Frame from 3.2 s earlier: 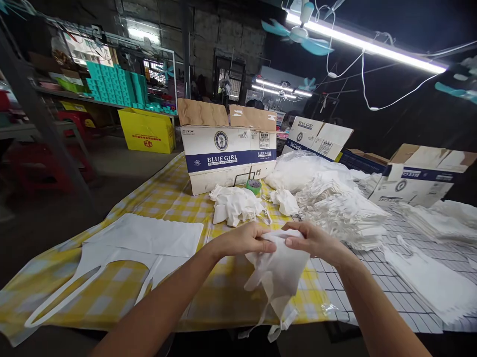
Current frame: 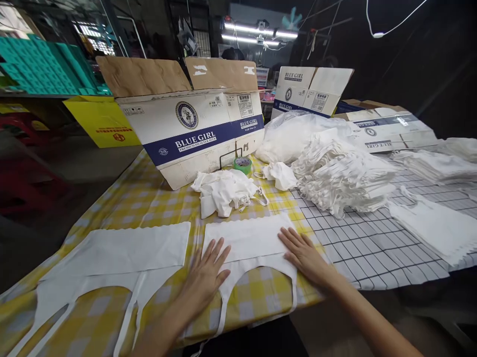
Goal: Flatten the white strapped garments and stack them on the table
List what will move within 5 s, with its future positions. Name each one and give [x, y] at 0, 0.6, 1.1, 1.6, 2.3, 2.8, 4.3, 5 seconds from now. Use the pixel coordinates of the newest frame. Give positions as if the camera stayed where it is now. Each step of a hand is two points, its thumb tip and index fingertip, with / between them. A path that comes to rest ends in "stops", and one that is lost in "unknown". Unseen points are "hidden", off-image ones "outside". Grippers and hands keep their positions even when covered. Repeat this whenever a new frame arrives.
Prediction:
white strapped camisole: [250, 248] [255, 246] [248, 249] [247, 248] [243, 247] [243, 251] [249, 249] [239, 243]
left hand: [226, 270]/[231, 247] [232, 268]/[236, 249] [211, 242]/[204, 242] [211, 233]/[207, 230] unknown
right hand: [287, 254]/[279, 236] [301, 239]/[297, 225] [284, 232]/[281, 219] [307, 336]/[296, 316] outside/[363, 348] outside [312, 292]/[306, 280] [282, 249]/[281, 253]

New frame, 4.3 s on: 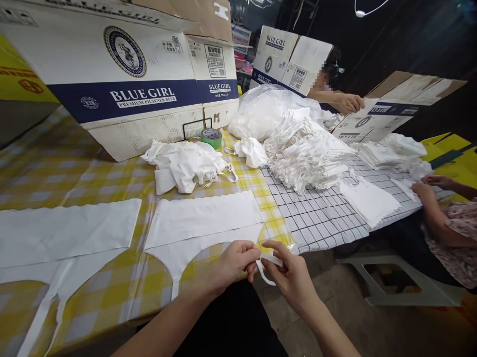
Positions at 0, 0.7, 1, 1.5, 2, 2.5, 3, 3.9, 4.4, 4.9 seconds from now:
white strapped camisole: [205, 226] [198, 222] [196, 222] [196, 223] [196, 224] [195, 224] [201, 231] [199, 238] [194, 248] [196, 249]
left hand: [261, 251]/[257, 263] [232, 227]/[232, 228] [231, 223]/[235, 224] [233, 220]/[235, 224] [235, 222]/[234, 226] [227, 243]/[235, 228] [187, 272]/[200, 256] [179, 268]/[186, 242] [173, 276]/[187, 250] outside
right hand: [266, 261]/[263, 251] [244, 224]/[242, 228] [241, 223]/[241, 227] [242, 221]/[242, 226] [237, 221]/[235, 225] [274, 257]/[270, 245] [221, 327]/[220, 307] outside outside outside

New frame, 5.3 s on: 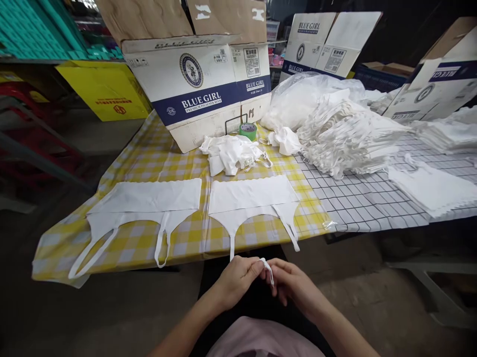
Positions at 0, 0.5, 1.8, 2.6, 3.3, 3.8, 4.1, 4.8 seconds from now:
left hand: [263, 260]/[264, 281] [254, 253]/[250, 276] [232, 204]/[234, 210] [236, 200]/[234, 204] [237, 200]/[235, 203] [234, 205]/[236, 205] [211, 191]/[214, 187] [216, 190]/[215, 189]
right hand: [274, 264]/[267, 267] [261, 242]/[257, 247] [248, 203]/[246, 207] [238, 199]/[234, 200] [243, 199]/[236, 201] [245, 207]/[239, 210] [266, 203]/[260, 204] [279, 181]/[286, 183]

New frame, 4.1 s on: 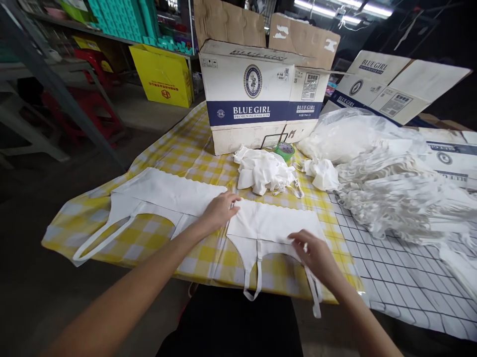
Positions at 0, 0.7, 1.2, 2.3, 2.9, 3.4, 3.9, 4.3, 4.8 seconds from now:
white strapped camisole: [274, 227] [279, 228] [324, 188] [284, 252] [283, 261] [117, 241] [167, 198] [175, 195] [189, 180]
left hand: [239, 208]/[242, 203] [244, 206]/[241, 204] [255, 174]/[252, 172] [221, 264]/[242, 260] [211, 255]/[228, 246] unknown
right hand: [297, 242]/[289, 240] [313, 219]/[320, 224] [380, 204]/[375, 201] [348, 286]/[334, 280] [362, 282]/[348, 278] [223, 213]/[228, 227] [222, 192]/[221, 197] [222, 191]/[222, 195] [266, 165]/[270, 161]

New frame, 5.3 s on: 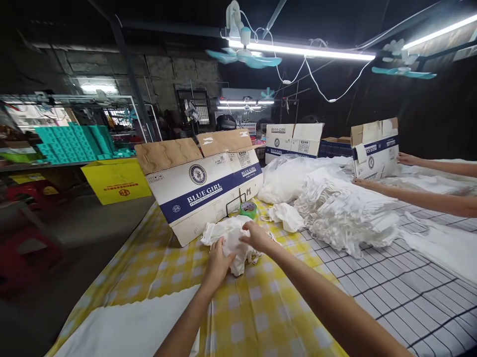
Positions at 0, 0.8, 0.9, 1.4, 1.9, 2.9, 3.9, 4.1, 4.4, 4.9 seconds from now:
white strapped camisole: [237, 241] [256, 243] [267, 254] [296, 285] [280, 290] [280, 254] [280, 280] [282, 269] [284, 257] [276, 250]
left hand: [233, 253]/[225, 238] [244, 221]/[240, 208] [254, 234]/[251, 218] [272, 277]/[272, 259] [266, 263]/[267, 261] [234, 254]/[241, 240] [229, 274]/[242, 261] [224, 273]/[237, 255] [219, 267]/[229, 242] [225, 245]/[225, 230]
right hand: [242, 238]/[244, 234] [257, 189]/[258, 196] [267, 189]/[265, 197] [313, 212]/[306, 220] [298, 246]/[297, 248] [322, 219]/[321, 224] [317, 250]/[320, 257] [329, 241]/[325, 244] [344, 228]/[337, 231] [336, 225]/[333, 229]

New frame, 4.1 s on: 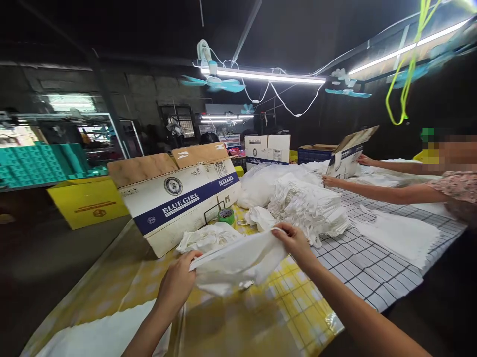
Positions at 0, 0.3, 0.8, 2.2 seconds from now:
white strapped camisole: [238, 261] [239, 250] [234, 245] [258, 300]
left hand: [189, 271]/[203, 256] [183, 266]/[196, 245] [189, 247]/[192, 234] [236, 259]/[243, 256]
right hand: [273, 232]/[273, 235] [282, 220]/[281, 223] [279, 219]/[280, 223] [237, 249]/[245, 254]

